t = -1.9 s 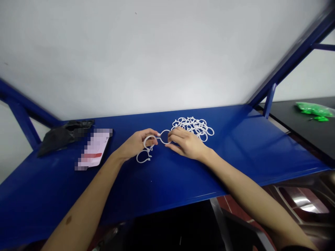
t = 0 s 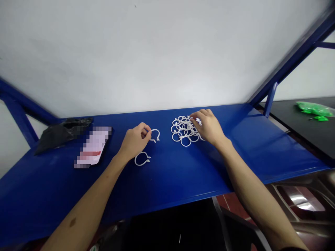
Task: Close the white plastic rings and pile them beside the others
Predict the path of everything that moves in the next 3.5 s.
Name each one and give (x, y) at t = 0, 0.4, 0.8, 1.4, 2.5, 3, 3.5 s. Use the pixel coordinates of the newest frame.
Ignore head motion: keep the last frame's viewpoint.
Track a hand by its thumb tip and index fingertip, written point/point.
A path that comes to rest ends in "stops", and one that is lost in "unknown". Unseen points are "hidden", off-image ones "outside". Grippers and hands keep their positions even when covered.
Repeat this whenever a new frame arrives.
white plastic ring: (154, 135) (162, 141) (165, 140) (166, 140) (163, 137) (164, 142) (194, 127)
left hand: (150, 133)/(150, 133) (162, 134)/(162, 140) (163, 136)/(165, 138) (164, 140)/(167, 142) (160, 134)/(160, 133) (164, 138)/(168, 136) (159, 136)/(159, 130)
right hand: (191, 120)/(189, 119) (164, 144)/(163, 140) (166, 138)/(167, 140) (167, 141)/(168, 144) (166, 138)/(166, 137) (170, 143)/(164, 139) (193, 125)/(189, 126)

